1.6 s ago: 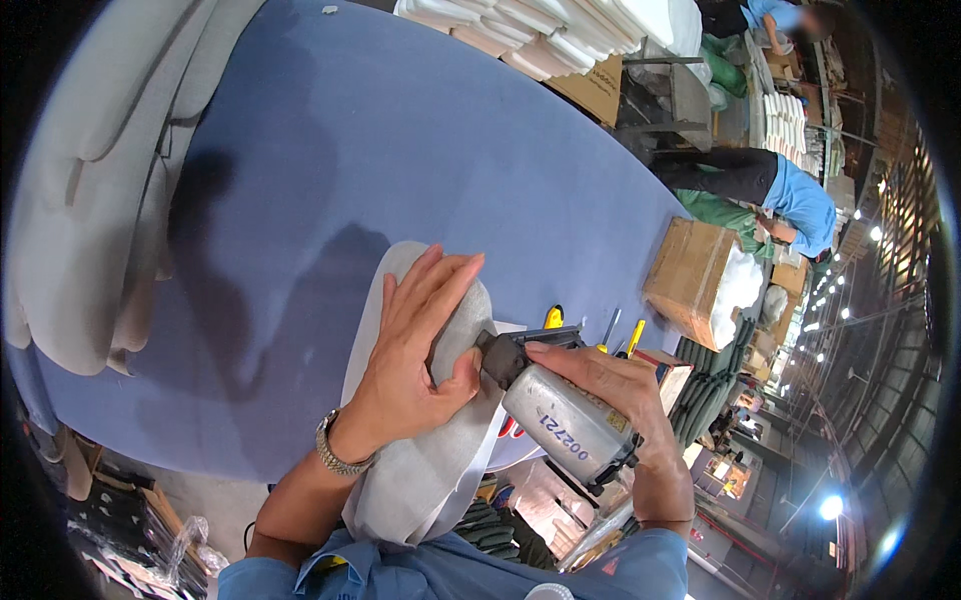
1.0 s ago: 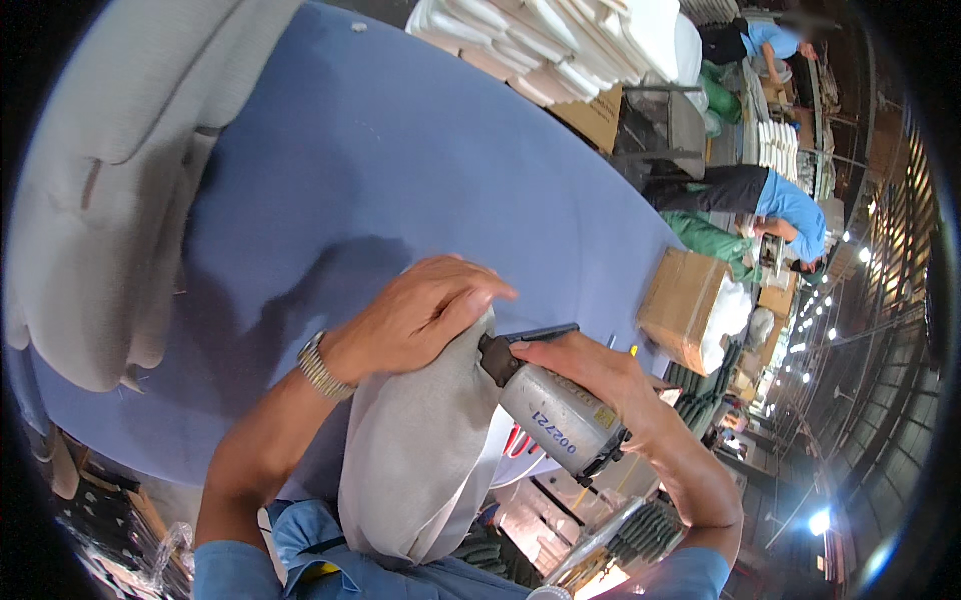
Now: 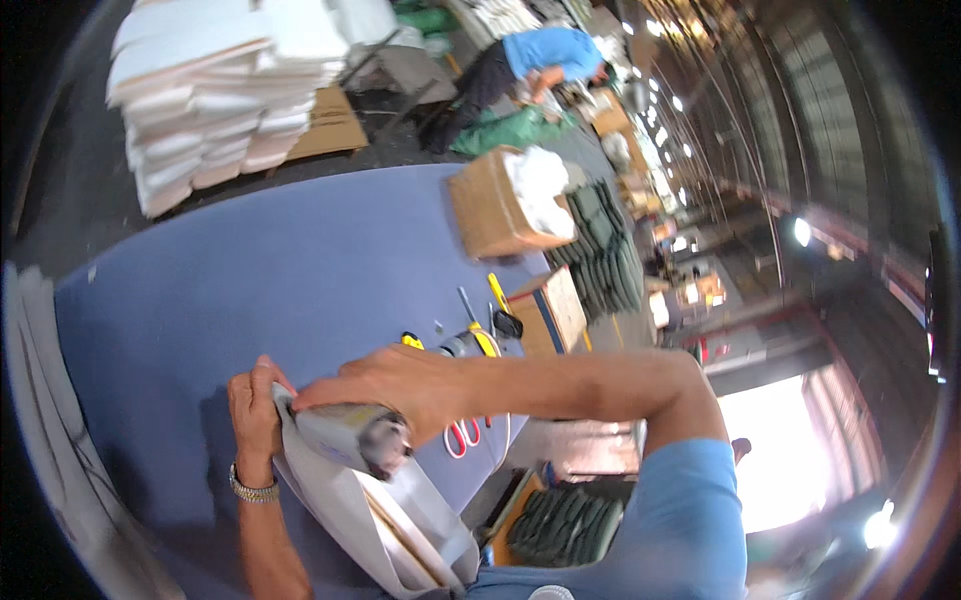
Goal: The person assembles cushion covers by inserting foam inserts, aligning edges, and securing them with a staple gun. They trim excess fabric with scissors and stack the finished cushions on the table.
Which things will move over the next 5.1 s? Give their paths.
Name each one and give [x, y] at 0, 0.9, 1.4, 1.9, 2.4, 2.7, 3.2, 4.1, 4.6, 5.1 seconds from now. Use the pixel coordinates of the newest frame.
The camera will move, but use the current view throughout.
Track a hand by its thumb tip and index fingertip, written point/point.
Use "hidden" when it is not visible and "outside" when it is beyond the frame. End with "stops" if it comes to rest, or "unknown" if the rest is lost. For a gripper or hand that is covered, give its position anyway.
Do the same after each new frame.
grey fabric-covered cushion: [375, 507] [426, 584] outside outside outside outside outside outside outside outside
silver pneumatic staple gun: [353, 432] [368, 462] [410, 505] stops
left hand: [265, 359]/[286, 390] [407, 581]/[369, 581] outside outside unknown
right hand: [387, 457]/[312, 410] [323, 493]/[317, 445] [514, 484]/[518, 443] outside unknown

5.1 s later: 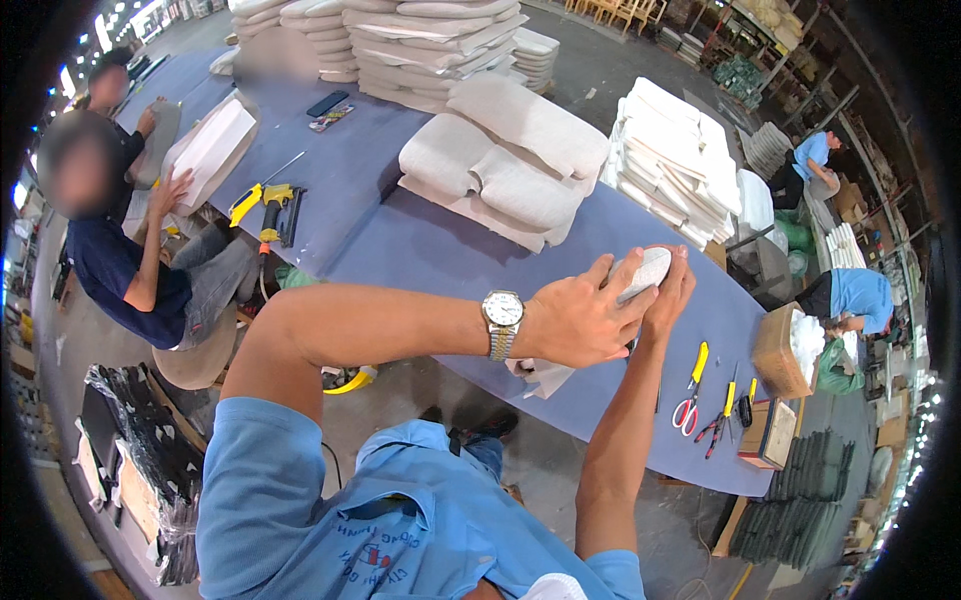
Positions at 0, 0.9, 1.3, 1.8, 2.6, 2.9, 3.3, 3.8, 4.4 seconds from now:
grey fabric-covered cushion: [598, 318] [636, 301] [625, 276] [617, 273] [621, 305] [631, 309] [643, 298] [646, 295] [632, 294]
silver pneumatic staple gun: [650, 381] [650, 381] [634, 368] [649, 371] [674, 383] stops
left hand: [619, 356]/[637, 311] [686, 258]/[689, 231] [659, 215]/[657, 192] [675, 218]/[665, 196] [601, 270]/[603, 222] [642, 282]/[646, 236] [675, 288]/[682, 240] [683, 279]/[687, 236] [648, 249]/[645, 230]
right hand: [682, 249]/[649, 253] [635, 332]/[641, 328] [610, 383]/[631, 366] [637, 389]/[655, 381] [644, 351]/[659, 346] [653, 247]/[642, 232] [670, 250]/[649, 254] [675, 247]/[652, 253] [660, 241]/[642, 251]

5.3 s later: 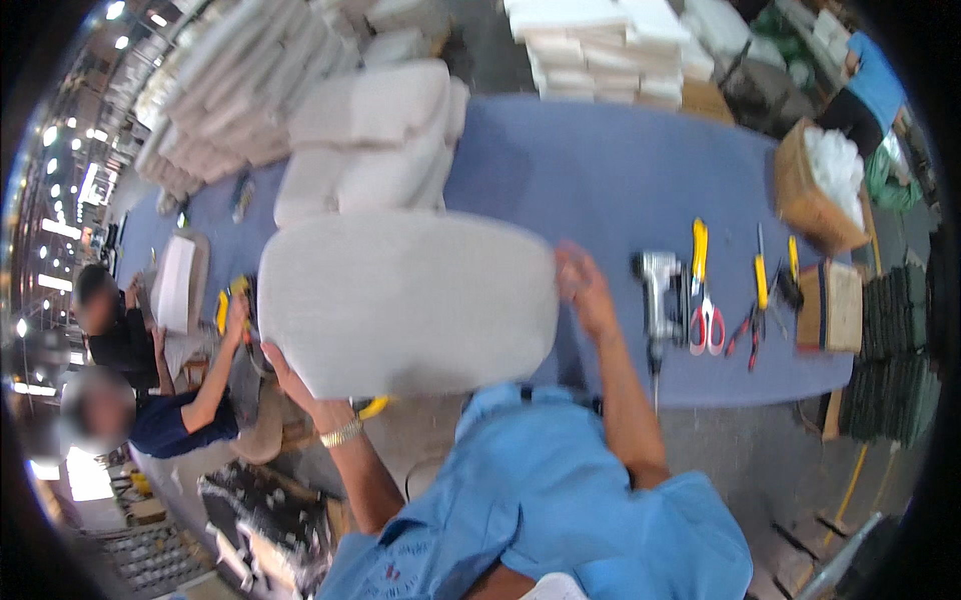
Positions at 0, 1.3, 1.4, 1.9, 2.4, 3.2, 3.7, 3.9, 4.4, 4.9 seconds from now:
grey fabric-covered cushion: [408, 304] [498, 329] [501, 329] [508, 337] [502, 243] [500, 304] [436, 353] [432, 359] [442, 358] [449, 347]
left hand: [274, 348]/[297, 318] [391, 397]/[413, 392] [394, 400]/[415, 394] [405, 400]/[423, 399] [443, 329]/[435, 312] [447, 239]/[427, 245] [407, 323]/[402, 329] [381, 356]/[388, 359] [382, 383]/[397, 389] [388, 371]/[397, 379]
right hand: [553, 270]/[551, 251] [553, 317]/[572, 311] [563, 317]/[575, 316] [584, 299]/[591, 305] [537, 174]/[525, 185] [470, 221]/[470, 232] [627, 140]/[630, 122] [768, 72]/[761, 67] [825, 111]/[821, 114] [836, 102]/[836, 112]

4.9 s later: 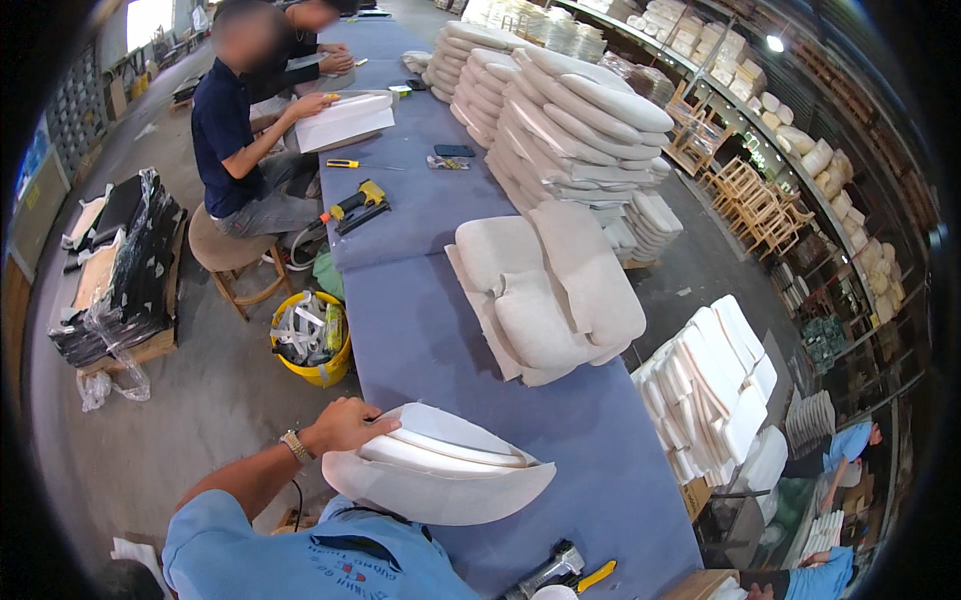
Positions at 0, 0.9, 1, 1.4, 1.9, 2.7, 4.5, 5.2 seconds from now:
grey fabric-covered cushion: [441, 466] [424, 453] [431, 457] [437, 481] [489, 444] [504, 435] [502, 461] [506, 458]
red and white handled scissors: outside outside outside hidden hidden outside [515, 525] [500, 508]
left hand: [392, 423]/[377, 425] [347, 401]/[347, 387] [358, 410]/[342, 403] [392, 444]/[373, 453] [407, 440]/[395, 455] [425, 438]/[439, 429] [440, 492]/[438, 486] [458, 500]/[453, 492]
right hand: [761, 579]/[754, 583] [755, 583]/[753, 593] [762, 575]/[763, 582] [625, 530]/[592, 502] outside outside [511, 547]/[522, 517] [502, 534]/[508, 506]

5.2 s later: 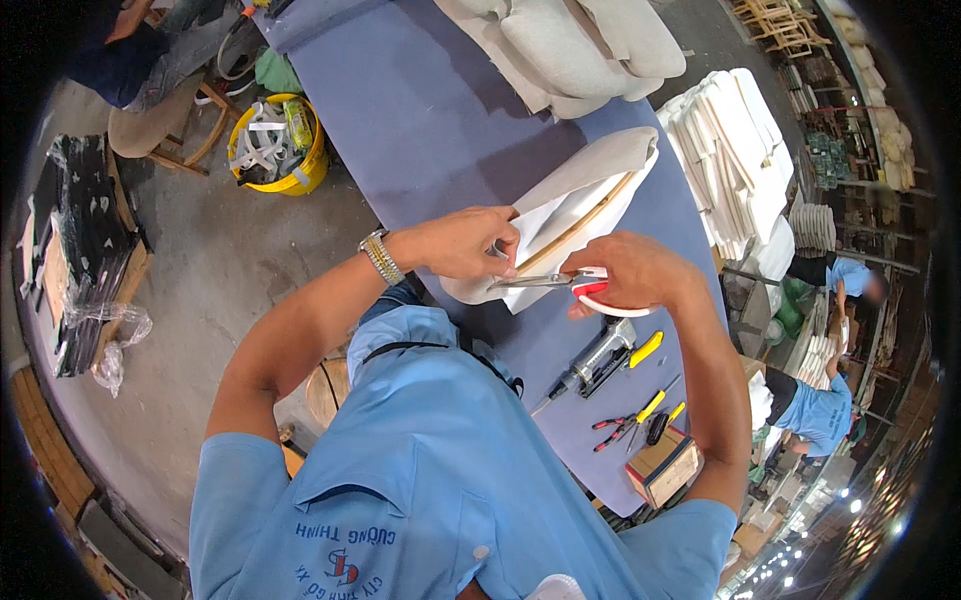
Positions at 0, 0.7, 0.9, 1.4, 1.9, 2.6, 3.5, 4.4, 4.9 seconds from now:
grey fabric-covered cushion: [563, 213] [563, 213] [558, 207] [556, 198] [555, 206] [548, 209] [543, 212] [536, 205] [557, 203]
red and white handled scissors: [578, 285] [567, 283] [559, 273] [559, 253] [556, 250] [558, 253] [550, 256] [539, 258] [627, 336]
left hand: [510, 278]/[501, 269] [494, 271]/[483, 262] [486, 263]/[474, 257] [491, 261]/[479, 253] [499, 266]/[487, 256] [503, 249]/[489, 244] [504, 236]/[489, 232] [485, 218]/[470, 221] [456, 219]/[445, 223]
right hand: [573, 319]/[571, 278] [563, 305]/[558, 278] [559, 300]/[550, 266] [561, 273]/[546, 240] [561, 285]/[547, 245] [565, 282]/[563, 244] [558, 279]/[540, 246] [544, 281]/[531, 247] [617, 329]/[630, 320]

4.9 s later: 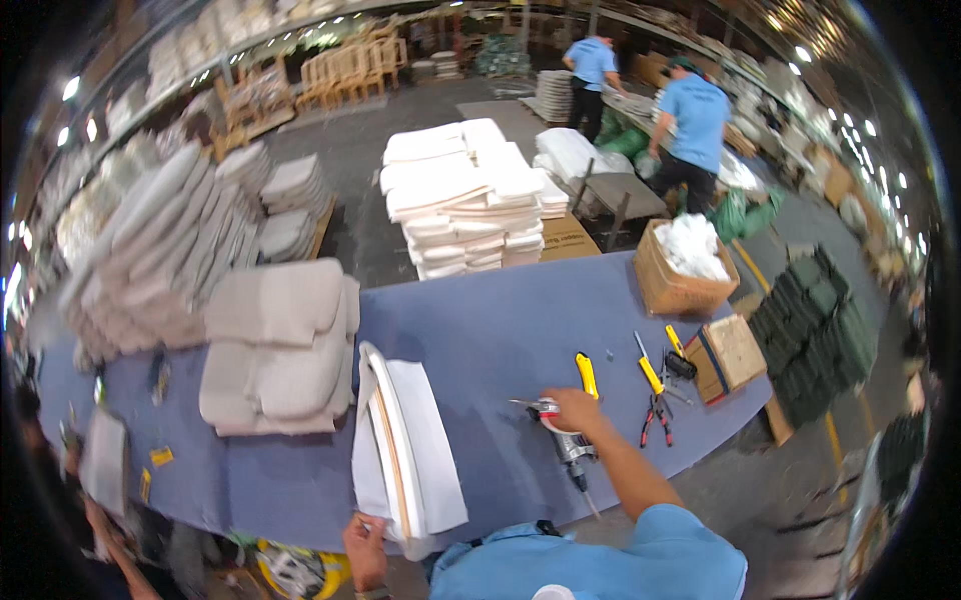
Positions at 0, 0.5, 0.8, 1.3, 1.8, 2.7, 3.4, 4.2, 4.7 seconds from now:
grey fabric-covered cushion: [402, 447] [426, 450] [446, 444] [437, 448] [391, 493] [433, 516] [416, 488] stops
red and white handled scissors: [547, 412] [610, 405] stops
left hand: [381, 524]/[381, 531] [409, 479]/[407, 479] [437, 509]/[436, 505] [329, 526]/[332, 521] [282, 486]/[282, 475] [350, 530]/[353, 526] [334, 524]/[331, 513] [412, 563]/[421, 547] [420, 565]/[420, 549]
right hand: [543, 413]/[542, 396] [491, 442]/[502, 425] [457, 445]/[472, 437] [453, 480]/[474, 461] [454, 512]/[429, 475] [514, 482]/[526, 473] [481, 539]/[486, 536] [414, 559]/[421, 556] [420, 543]/[427, 562]

